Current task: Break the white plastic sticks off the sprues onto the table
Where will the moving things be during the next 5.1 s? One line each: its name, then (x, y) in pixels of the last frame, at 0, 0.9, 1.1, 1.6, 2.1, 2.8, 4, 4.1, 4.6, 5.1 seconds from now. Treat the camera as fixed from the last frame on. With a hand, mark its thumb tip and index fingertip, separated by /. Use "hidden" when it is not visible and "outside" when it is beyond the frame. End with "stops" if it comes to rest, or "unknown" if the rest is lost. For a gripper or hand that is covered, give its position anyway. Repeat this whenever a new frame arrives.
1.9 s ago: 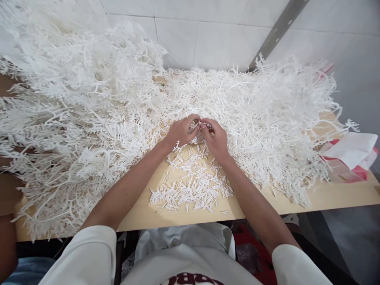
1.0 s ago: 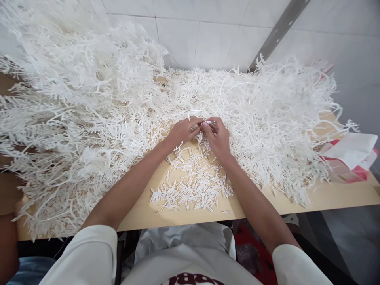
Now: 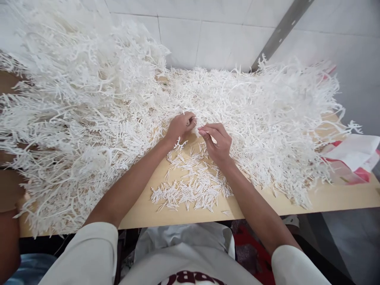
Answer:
white branched plastic sprue: (194, 133) (206, 128) (203, 127) (202, 126) (204, 128) (203, 128) (200, 125) (199, 126) (195, 129) (197, 128)
left hand: (194, 120)/(195, 122) (206, 127)/(204, 119) (204, 122)/(204, 120) (203, 121)/(205, 117) (202, 125)/(203, 122) (198, 122)/(197, 120) (197, 117)/(193, 117) (199, 120)/(195, 120) (194, 119)/(193, 119) (199, 122)/(197, 121)
right hand: (201, 131)/(197, 130) (216, 121)/(218, 111) (211, 123)/(215, 108) (204, 123)/(206, 120) (203, 124)/(202, 123) (201, 125)/(203, 126) (205, 122)/(208, 119) (202, 122)/(203, 119) (203, 129)/(202, 136) (198, 125)/(198, 122)

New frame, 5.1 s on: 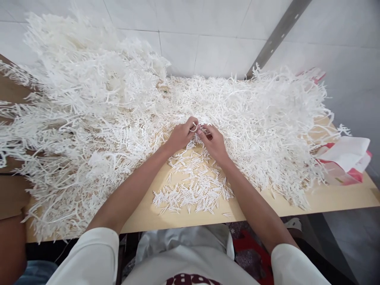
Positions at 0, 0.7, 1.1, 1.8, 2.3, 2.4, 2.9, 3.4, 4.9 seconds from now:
left hand: (199, 127)/(197, 126) (195, 121)/(192, 122) (199, 127)/(196, 126) (198, 122)/(191, 129) (198, 121)/(190, 130) (190, 112)/(184, 124) (199, 123)/(189, 130) (200, 126)/(191, 133) (192, 115)/(188, 125)
right hand: (198, 130)/(198, 127) (207, 127)/(205, 126) (200, 131)/(200, 133) (203, 127)/(200, 125) (203, 133)/(201, 137) (208, 133)/(205, 138) (196, 134)/(195, 129) (198, 138)/(200, 138) (206, 126)/(203, 123)

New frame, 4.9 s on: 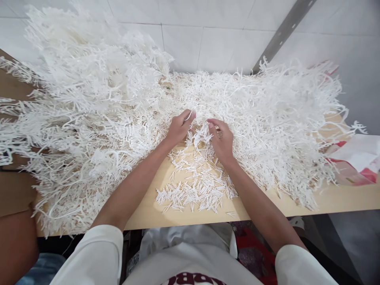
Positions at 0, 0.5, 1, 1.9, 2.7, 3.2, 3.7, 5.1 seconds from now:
white branched plastic sprue: (200, 134) (201, 136) (203, 137) (203, 135) (199, 138) (203, 140) (202, 140) (188, 143)
left hand: (195, 112)/(192, 122) (200, 117)/(199, 119) (203, 123)/(204, 125) (177, 106)/(178, 100) (207, 125)/(204, 125) (207, 127)/(207, 128) (202, 129)/(199, 134) (192, 118)/(191, 120)
right hand: (211, 124)/(207, 120) (211, 123)/(210, 127) (210, 125)/(210, 118) (222, 122)/(216, 117) (209, 127)/(203, 122) (212, 123)/(212, 124) (207, 126)/(206, 135) (203, 137)/(204, 141)

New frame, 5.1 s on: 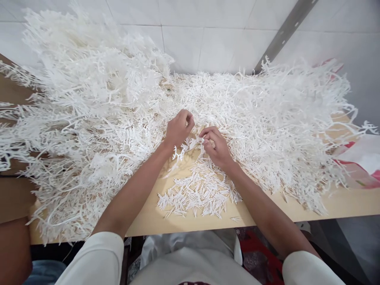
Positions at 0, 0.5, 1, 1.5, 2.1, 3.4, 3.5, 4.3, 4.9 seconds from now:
white branched plastic sprue: (190, 146) (194, 144) (197, 142) (198, 143) (196, 141) (194, 145) (194, 145) (192, 145) (191, 146)
left hand: (193, 120)/(192, 122) (202, 125)/(199, 126) (203, 127)/(204, 123) (202, 126)/(202, 125) (196, 119)/(194, 121) (199, 123)/(198, 122) (200, 125)/(199, 123) (198, 120)/(196, 122) (197, 122)/(196, 122)
right hand: (205, 139)/(206, 144) (204, 130)/(202, 129) (210, 127)/(207, 129) (209, 129)/(207, 134) (207, 128)/(205, 131) (210, 126)/(211, 121) (204, 130)/(203, 128) (209, 129)/(214, 133) (199, 134)/(199, 135)

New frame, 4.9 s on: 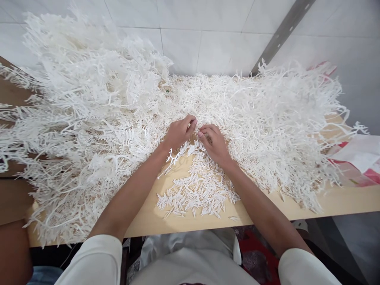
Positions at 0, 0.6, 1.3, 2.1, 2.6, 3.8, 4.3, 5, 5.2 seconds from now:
white branched plastic sprue: (190, 146) (190, 146) (192, 143) (199, 144) (200, 143) (207, 138) (201, 140) stops
left hand: (196, 122)/(195, 123) (196, 122)/(193, 123) (195, 126)/(198, 127) (202, 129)/(198, 127) (199, 129)/(204, 123) (200, 127)/(196, 122) (189, 120)/(192, 116) (201, 128)/(199, 122) (196, 122)/(194, 120)
right hand: (198, 134)/(198, 136) (200, 136)/(200, 141) (200, 134)/(199, 126) (216, 125)/(213, 128) (219, 125)/(213, 121) (232, 123)/(232, 116) (232, 124)/(212, 123) (209, 130)/(214, 121) (212, 130)/(218, 114)

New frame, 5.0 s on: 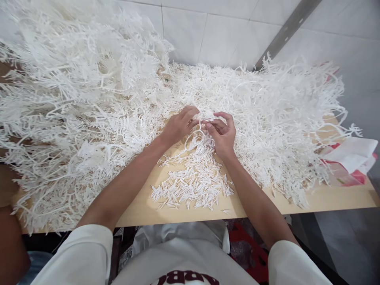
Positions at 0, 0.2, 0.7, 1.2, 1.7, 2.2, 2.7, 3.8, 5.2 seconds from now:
white branched plastic sprue: (198, 132) (198, 132) (198, 129) (203, 124) (199, 128) (193, 127) (199, 129) (201, 126) (203, 135)
left hand: (200, 121)/(198, 115) (195, 114)/(193, 112) (197, 118)/(194, 108) (194, 116)/(200, 112) (199, 118)/(194, 119) (199, 115)/(190, 117) (203, 122)/(203, 116) (182, 102)/(191, 92) (211, 121)/(207, 121)
right hand: (208, 123)/(213, 114) (211, 123)/(218, 107) (215, 118)/(211, 119) (241, 120)/(230, 107) (215, 121)/(250, 100) (202, 128)/(202, 118) (207, 124)/(206, 124) (232, 117)/(229, 118) (211, 121)/(213, 122)

